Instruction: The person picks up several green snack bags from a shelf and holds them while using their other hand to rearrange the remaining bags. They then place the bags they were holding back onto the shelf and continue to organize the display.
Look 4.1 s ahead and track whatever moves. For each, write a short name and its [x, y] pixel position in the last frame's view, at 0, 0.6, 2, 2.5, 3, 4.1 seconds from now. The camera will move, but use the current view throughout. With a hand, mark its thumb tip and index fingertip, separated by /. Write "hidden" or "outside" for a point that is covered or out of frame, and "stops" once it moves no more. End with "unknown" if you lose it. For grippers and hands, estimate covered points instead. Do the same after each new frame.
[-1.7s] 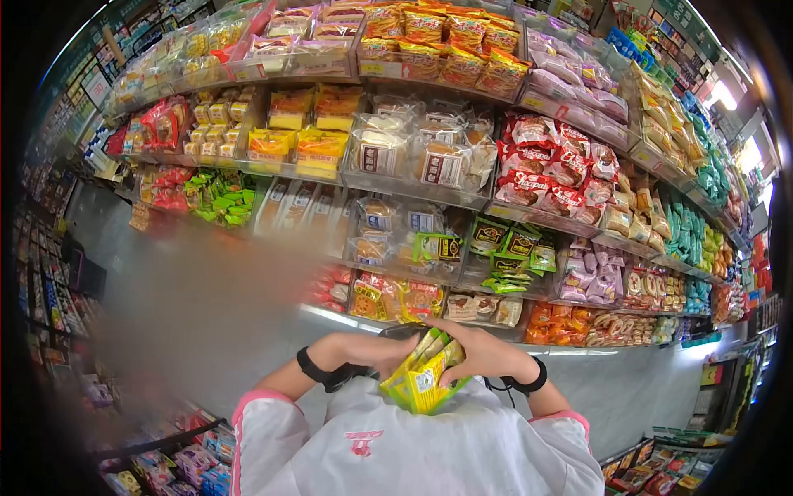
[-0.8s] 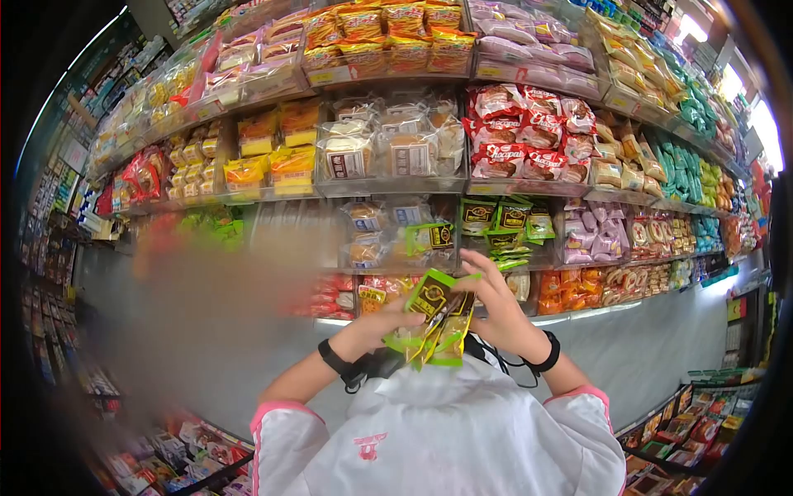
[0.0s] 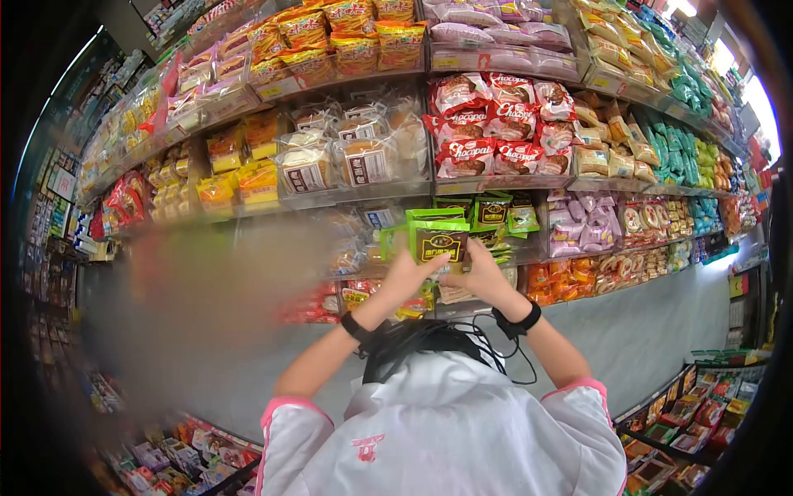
bunch of green snack bags: [439, 242] [457, 236] [455, 254] stops
green and black snack bag: [394, 242] [394, 242] [394, 242] [405, 235] [431, 227] [461, 238]
left hand: [448, 258]/[435, 230] [461, 244]/[451, 226] [450, 263]/[446, 252] [414, 255]/[409, 228] [420, 244]/[422, 223] [450, 244]/[451, 236]
right hand: [442, 277]/[450, 239] [467, 249]/[472, 229] [465, 263]/[456, 245] [465, 277]/[452, 249] [459, 231]/[451, 242] [476, 237]/[472, 234]

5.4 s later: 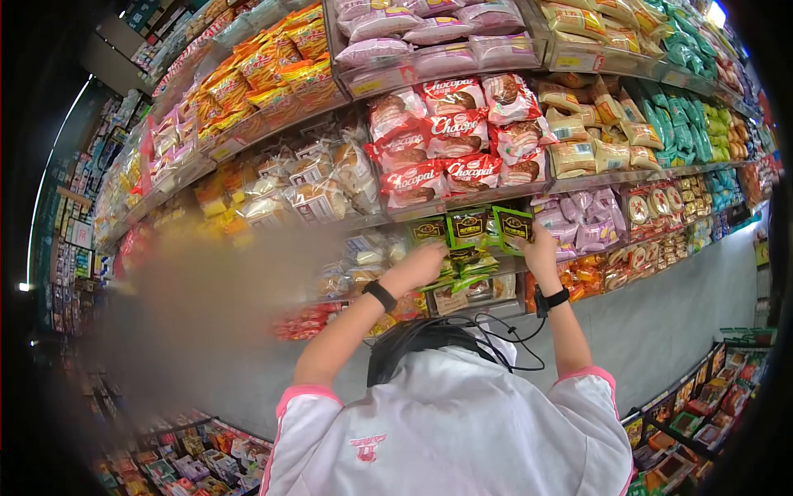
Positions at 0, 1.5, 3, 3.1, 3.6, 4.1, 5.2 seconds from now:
green and black snack bag: [513, 229] [497, 222] [506, 223] [506, 223] [506, 223] [500, 225] [518, 227]
left hand: [437, 261]/[445, 254] [419, 255]/[426, 242] [412, 274]/[410, 260] [412, 271]/[411, 256] [425, 266]/[427, 245] [440, 267]/[442, 252] [454, 235]/[456, 230]
right hand: [519, 238]/[528, 229] [495, 225]/[508, 213] [441, 249]/[443, 236] [442, 251]/[444, 239] [454, 235]/[460, 238] [494, 226]/[502, 214] [519, 241]/[536, 206]

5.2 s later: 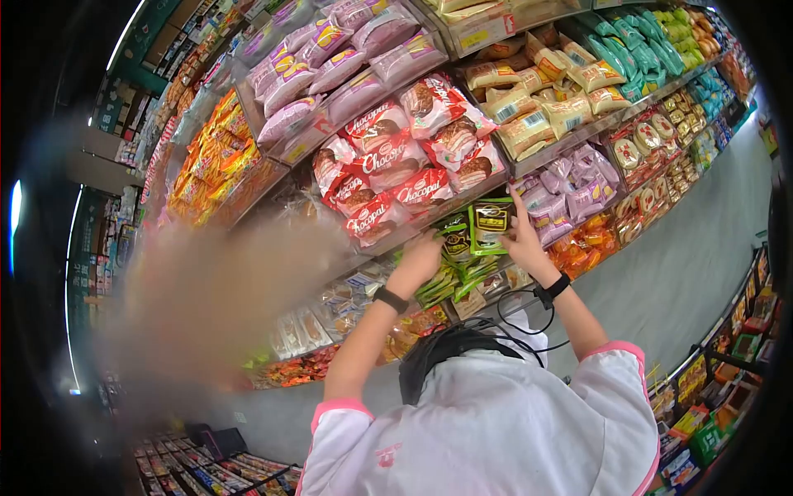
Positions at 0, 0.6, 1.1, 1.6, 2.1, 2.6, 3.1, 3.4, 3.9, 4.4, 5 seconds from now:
green and black snack bag: [491, 226] [521, 247] [516, 291] [512, 281] [503, 280] [501, 283] [527, 254] [506, 249] [492, 224] [486, 222] [458, 233]
left hand: [438, 249]/[439, 243] [460, 263]/[460, 262] [467, 275]/[462, 269] [465, 295]/[461, 288] [462, 296]/[462, 289] [472, 285]/[471, 284] [449, 295]/[438, 279] [444, 300]/[431, 280] [443, 293]/[436, 276] [471, 271]/[464, 255] [443, 264]/[439, 261]
right hand: [499, 237]/[504, 196] [530, 244]/[522, 218] [500, 272]/[502, 271] [491, 268]/[492, 267] [491, 265]/[486, 262] [488, 265]/[484, 263] [519, 210]/[512, 236] [503, 217]/[493, 225] [502, 212]/[497, 202] [500, 208]/[500, 201] [466, 233]/[476, 207]

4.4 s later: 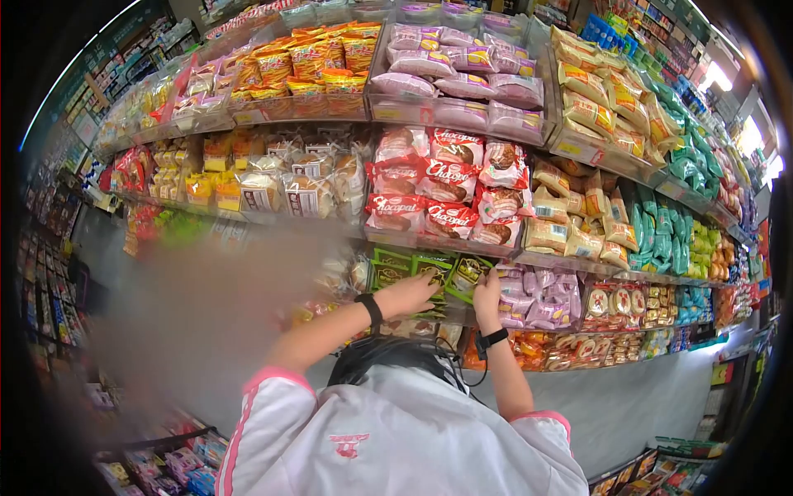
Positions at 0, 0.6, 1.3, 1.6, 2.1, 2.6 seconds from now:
green and black snack bag: [467, 278] [438, 270] [430, 271] stops
green and yellow snack bag: hidden hidden hidden hidden [442, 286] [384, 288]
left hand: [431, 305]/[434, 290] [414, 285]/[412, 280] [419, 290]/[419, 285] [407, 286]/[412, 278] [388, 307]/[390, 288] [382, 272]/[394, 276]
right hand: [483, 275]/[486, 271] [443, 275]/[463, 262] [459, 264]/[463, 266] [464, 274]/[462, 281] [461, 295]/[456, 296] [395, 294]/[394, 272]

